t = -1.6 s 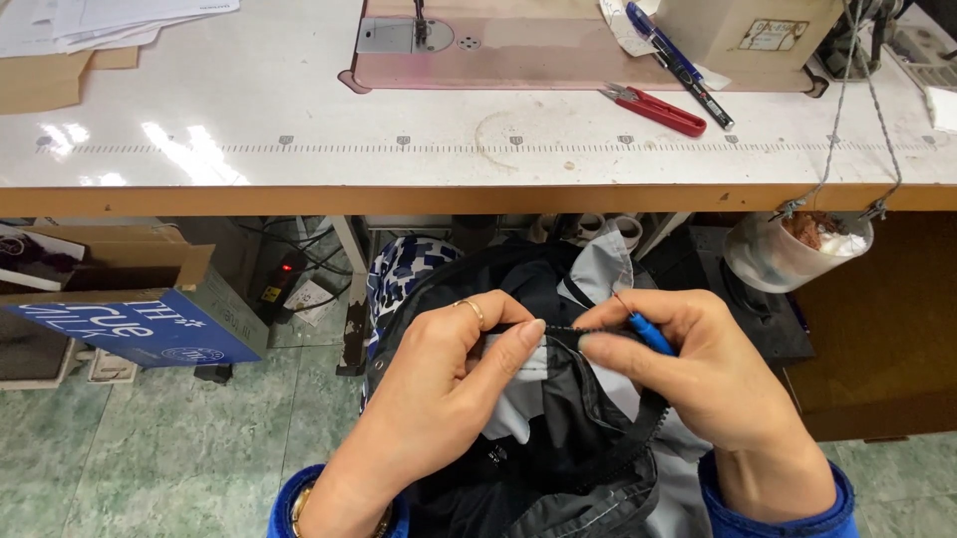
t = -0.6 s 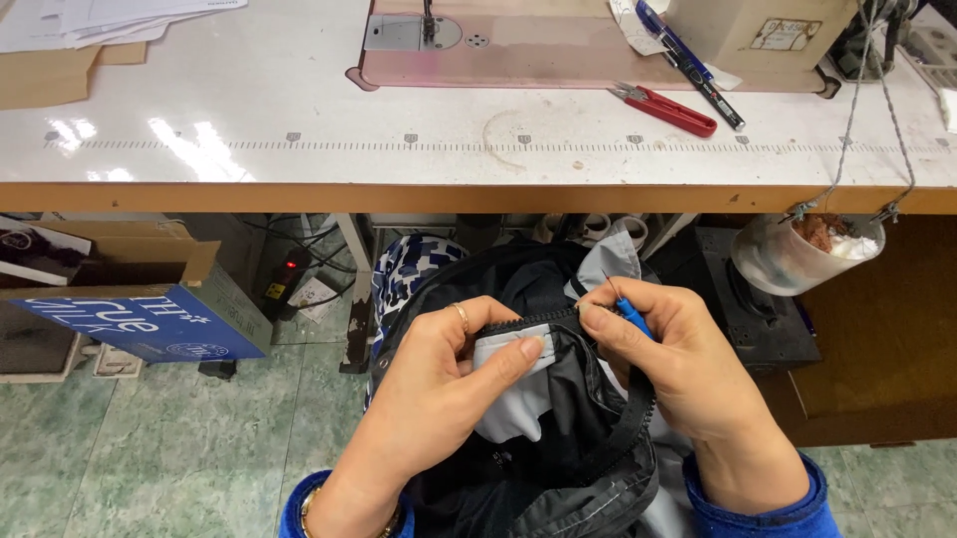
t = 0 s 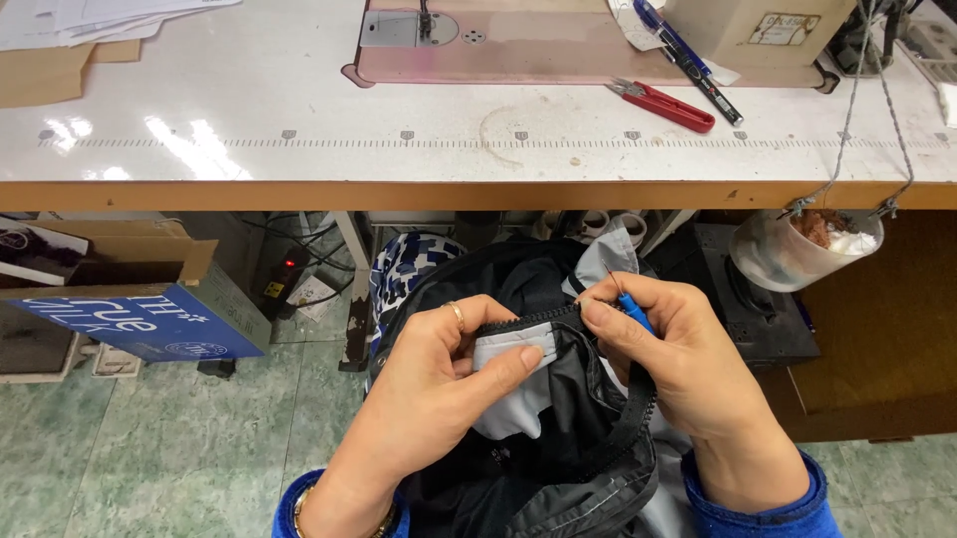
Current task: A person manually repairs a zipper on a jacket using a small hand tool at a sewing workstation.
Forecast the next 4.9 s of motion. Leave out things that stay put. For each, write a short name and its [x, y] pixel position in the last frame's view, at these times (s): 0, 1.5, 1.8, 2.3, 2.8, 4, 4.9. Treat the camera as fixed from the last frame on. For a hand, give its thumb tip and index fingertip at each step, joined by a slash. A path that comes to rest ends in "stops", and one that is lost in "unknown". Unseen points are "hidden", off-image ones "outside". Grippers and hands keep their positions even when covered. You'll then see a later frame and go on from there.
black and gray zippered jacket: [564, 403] [568, 403] [564, 415] [569, 416] [569, 426] [551, 417] [548, 419]
blue-handled seam ripper: [631, 308] [669, 335] [655, 345] [667, 325] [655, 326] [569, 349] [565, 345]
left hand: [537, 352]/[538, 345] [558, 348]/[554, 357] [581, 343]/[560, 337] [576, 347]/[567, 343] [580, 344]/[574, 358] [536, 322]/[543, 334] [536, 329]/[544, 346]
right hand: [584, 305]/[593, 336] [615, 321]/[592, 333] [595, 329]/[576, 323] [614, 319]/[596, 327] [600, 319]/[578, 328] [577, 358]/[547, 307] [577, 351]/[550, 322]

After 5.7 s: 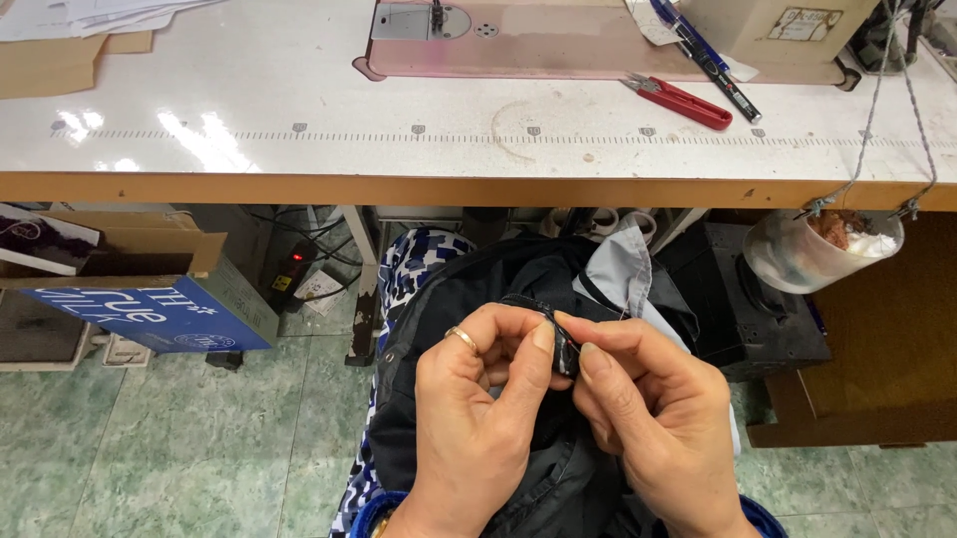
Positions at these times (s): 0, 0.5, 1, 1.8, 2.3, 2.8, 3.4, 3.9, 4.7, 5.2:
left hand: [547, 333]/[557, 342] [545, 334]/[556, 349] [548, 334]/[555, 351] [538, 332]/[548, 355] [537, 335]/[548, 357] [547, 345]/[551, 369] [533, 338]/[544, 357] [534, 337]/[546, 356] [538, 338]/[545, 363] [537, 337]/[540, 365]

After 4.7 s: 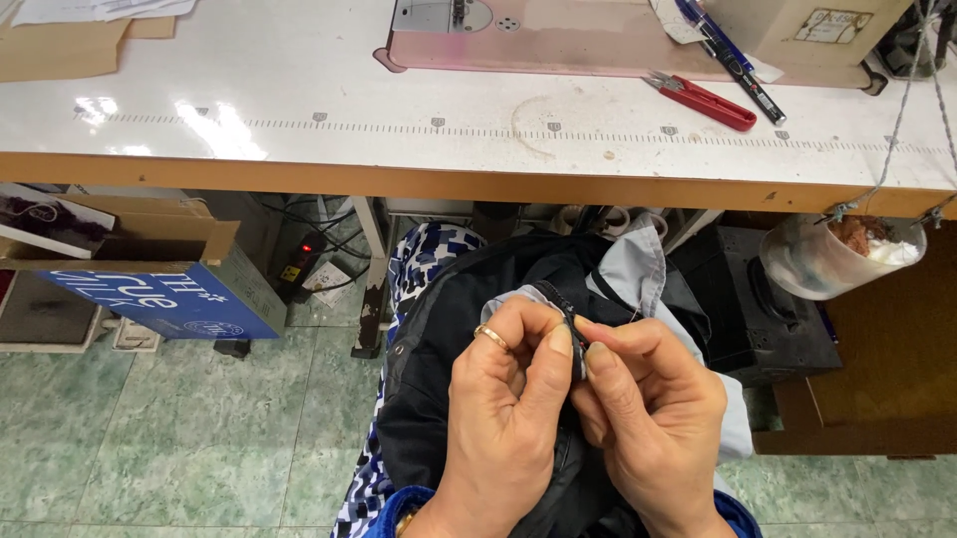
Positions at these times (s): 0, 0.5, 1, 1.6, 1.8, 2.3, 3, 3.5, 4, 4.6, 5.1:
black and gray zippered jacket: [570, 424] [565, 426] [569, 427] [567, 428] [566, 429] [565, 456] [564, 440] [578, 415] [583, 399] [586, 393] [579, 404]
blue-handled seam ripper: hidden hidden hidden hidden hidden hidden hidden [651, 345] [766, 362] [706, 341] [686, 364]
left hand: [560, 334]/[565, 360] [558, 333]/[560, 361] [556, 333]/[562, 359] [556, 335]/[561, 358] [556, 337]/[561, 364] [551, 336]/[561, 362] [548, 329]/[557, 350] [569, 333]/[565, 345] [571, 299]/[550, 321] [554, 299]/[524, 347] [546, 300]/[530, 355]
right hand: [598, 356]/[579, 336] [592, 352]/[581, 342] [594, 354]/[573, 321] [596, 358]/[574, 325] [593, 360]/[572, 329] [584, 358]/[568, 333] [584, 349]/[561, 318] [587, 357]/[581, 305] [685, 324]/[679, 329] [641, 343]/[661, 377] [628, 358]/[588, 333]

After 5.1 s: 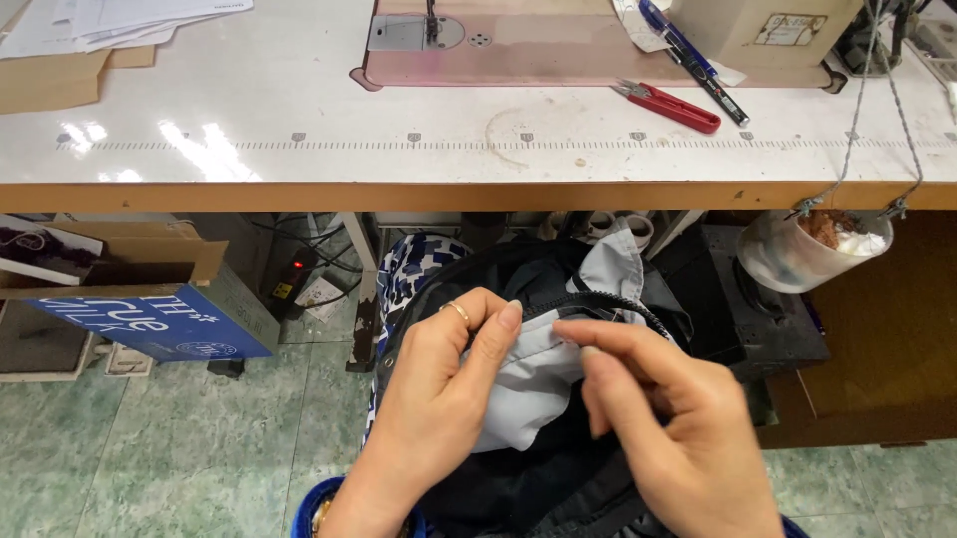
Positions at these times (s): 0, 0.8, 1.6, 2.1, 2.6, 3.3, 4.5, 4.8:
black and gray zippered jacket: [550, 407] [537, 410] [539, 412] [541, 413] [544, 414] [545, 414] [547, 429] [548, 428]
blue-handled seam ripper: [652, 362] [617, 403] [619, 405] [626, 412] [626, 410] [621, 406] [638, 413] [636, 413]
left hand: [514, 307]/[502, 361] [515, 313]/[509, 364] [525, 332]/[533, 365] [529, 331]/[533, 361] [532, 336]/[533, 362] [531, 331]/[530, 358] [527, 334]/[528, 355] [528, 334]/[533, 350]
right hand: [594, 360]/[556, 337] [563, 371]/[546, 335] [564, 366]/[545, 333] [569, 371]/[545, 334] [567, 378]/[545, 336] [566, 368]/[550, 332] [581, 361]/[548, 334] [576, 365]/[548, 332]

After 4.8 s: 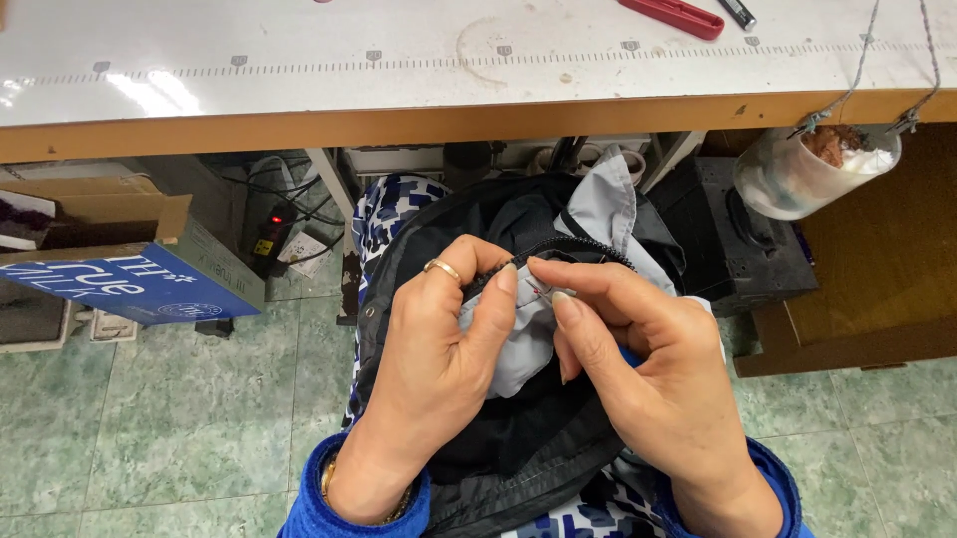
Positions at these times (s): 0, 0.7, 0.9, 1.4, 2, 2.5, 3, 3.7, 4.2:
blue-handled seam ripper: [625, 353] [623, 357] [621, 356] [619, 354] [603, 343] [603, 336] [600, 335] [614, 339] [621, 341]
left hand: [506, 274]/[513, 291] [508, 277]/[512, 297] [508, 276]/[512, 297] [510, 278]/[507, 295] [507, 264]/[507, 284] [504, 254]/[509, 283] [504, 251]/[509, 284] [509, 256]/[513, 287] [517, 264]/[513, 288]
right hand: [560, 305]/[529, 271] [557, 310]/[530, 278] [554, 312]/[528, 276] [551, 317]/[529, 282] [548, 303]/[529, 265] [546, 297]/[532, 258] [543, 295]/[533, 263] [552, 301]/[534, 264] [556, 302]/[537, 269]

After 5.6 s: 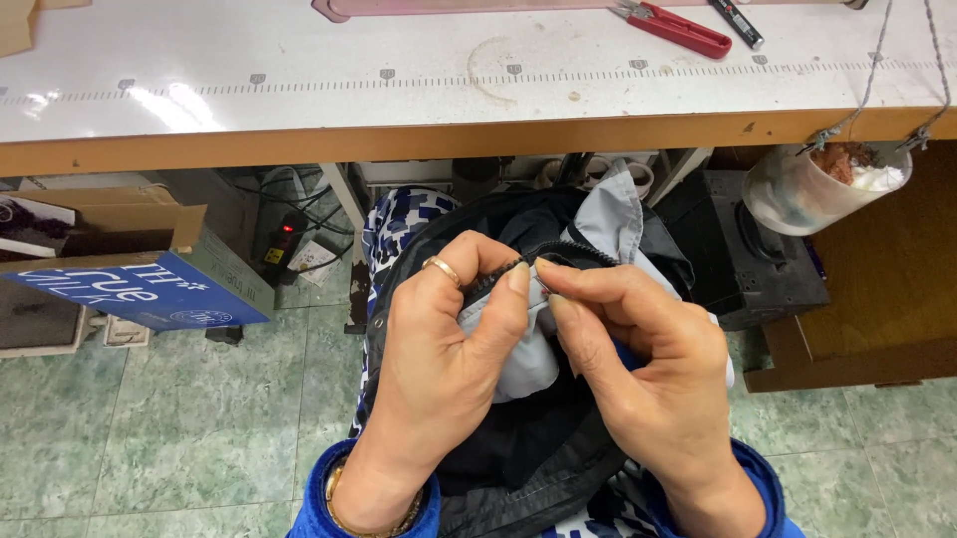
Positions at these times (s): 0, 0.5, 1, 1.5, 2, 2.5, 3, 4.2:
blue-handled seam ripper: [619, 353] [617, 352] [614, 348] [626, 351] [639, 355] [638, 351] stops
left hand: [521, 270]/[521, 298] [519, 270]/[523, 296] [523, 276]/[531, 297] [514, 270]/[529, 278] [517, 272]/[530, 276] [537, 294]/[531, 283] [537, 291]/[532, 285] [541, 282]/[535, 284]
right hand: [560, 306]/[542, 277] [557, 304]/[546, 279] [557, 314]/[550, 280] [579, 276]/[551, 264] [576, 303]/[551, 269] [574, 304]/[550, 272] [570, 300]/[549, 273] [572, 293]/[543, 259]

